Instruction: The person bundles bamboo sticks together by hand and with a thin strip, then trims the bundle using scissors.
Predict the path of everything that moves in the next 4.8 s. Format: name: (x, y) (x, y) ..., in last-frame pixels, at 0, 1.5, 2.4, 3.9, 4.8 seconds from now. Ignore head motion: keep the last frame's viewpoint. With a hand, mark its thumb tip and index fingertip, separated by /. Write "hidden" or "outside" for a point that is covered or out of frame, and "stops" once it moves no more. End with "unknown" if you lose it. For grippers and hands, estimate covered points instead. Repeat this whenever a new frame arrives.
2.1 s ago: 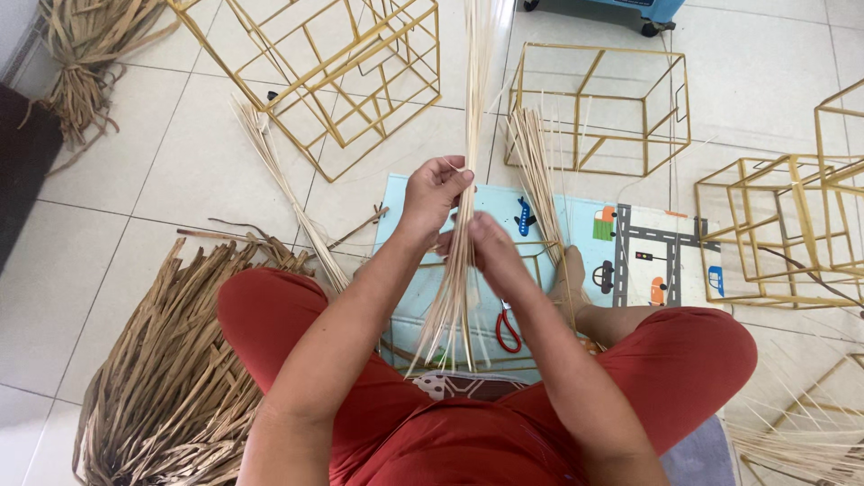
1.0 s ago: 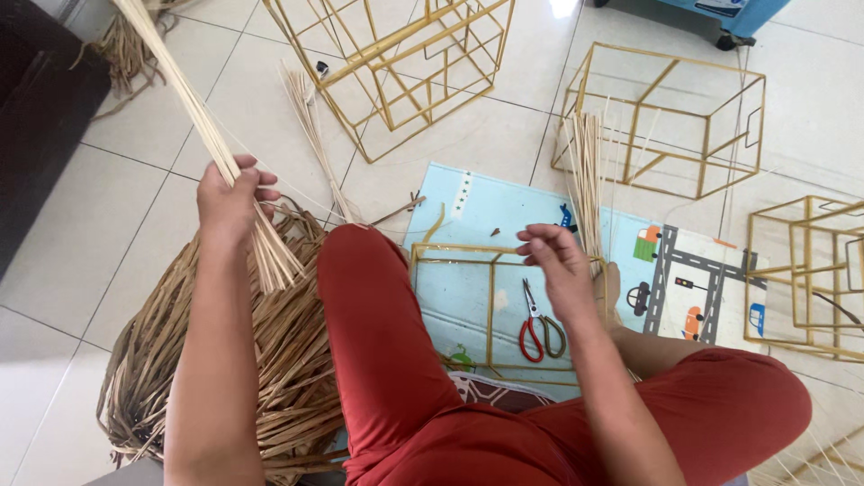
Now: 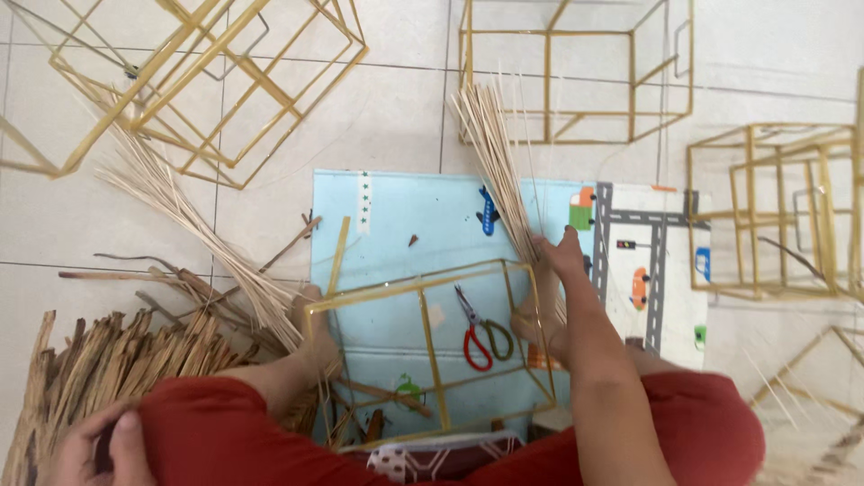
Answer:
bundle of thin bamboo sticks: (509, 196) (471, 209) (520, 140) (396, 430) (428, 427)
left hand: (133, 417)/(131, 414) (399, 370)/(397, 349) (466, 382)/(467, 364) (360, 413)/(383, 428) (395, 404)/(421, 382)
right hand: (526, 226)/(567, 216) (484, 251)/(491, 245) (620, 280)/(637, 264) (678, 401)/(707, 397) outside

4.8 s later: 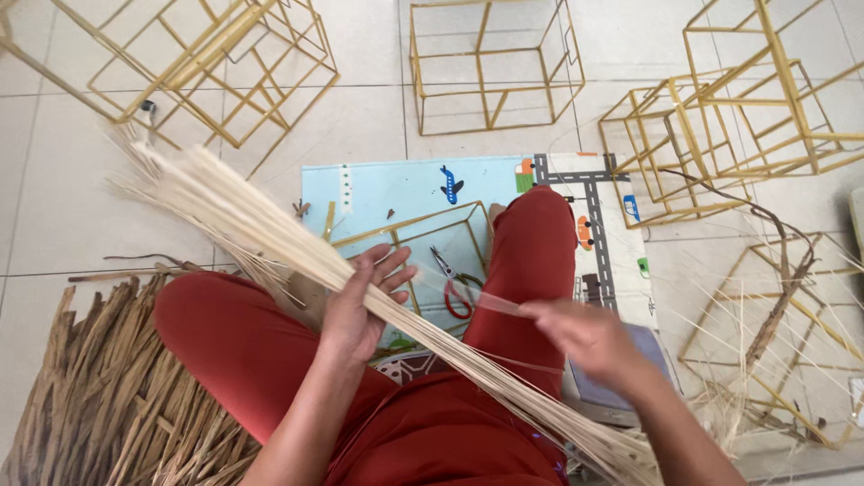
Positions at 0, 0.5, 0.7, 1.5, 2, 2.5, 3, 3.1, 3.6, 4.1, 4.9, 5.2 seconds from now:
bundle of thin bamboo sticks: (398, 317) (388, 312) (395, 316) (361, 314) (371, 307) (382, 312) (382, 312) (381, 313) (389, 312) (388, 311) (387, 303) (398, 293)
single thin bamboo strip: (479, 296) (540, 315) (537, 323) hidden hidden hidden (438, 315) (440, 315) (370, 255) (362, 244) hidden hidden
left hand: (364, 258)/(383, 253) (350, 258)/(335, 231) (352, 258)/(346, 235) (371, 284)/(368, 274) (376, 279)/(378, 273) (385, 279)/(397, 274) (383, 277)/(381, 264) (381, 276)/(383, 269) (403, 286)/(405, 280) (408, 291)/(411, 291) (367, 269)/(373, 269) (353, 271)/(362, 268)
right hand: (546, 326)/(529, 313) (705, 348)/(701, 342) (738, 346)/(745, 337) (507, 304)/(489, 303) (466, 358)/(445, 330) (478, 325)/(462, 302) (523, 372)/(505, 354) (539, 379)/(523, 358) (454, 342)/(457, 325) (433, 324)/(434, 322) (423, 363)/(419, 354) (432, 347)/(427, 354)

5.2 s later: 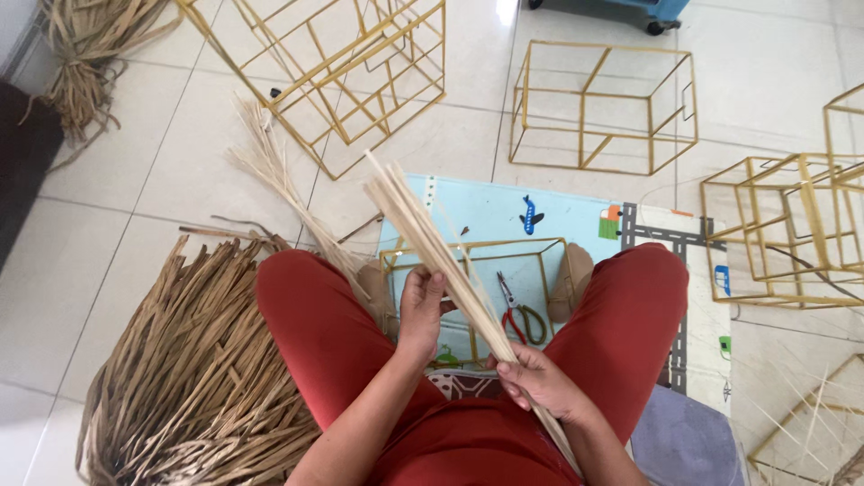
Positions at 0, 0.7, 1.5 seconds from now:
bundle of thin bamboo sticks: (473, 305) (470, 314) (495, 307)
left hand: (439, 274)/(445, 273) (455, 276)/(462, 268) (452, 275)/(449, 273)
right hand: (497, 365)/(489, 371) (496, 367)/(480, 344) (503, 335)/(491, 330)

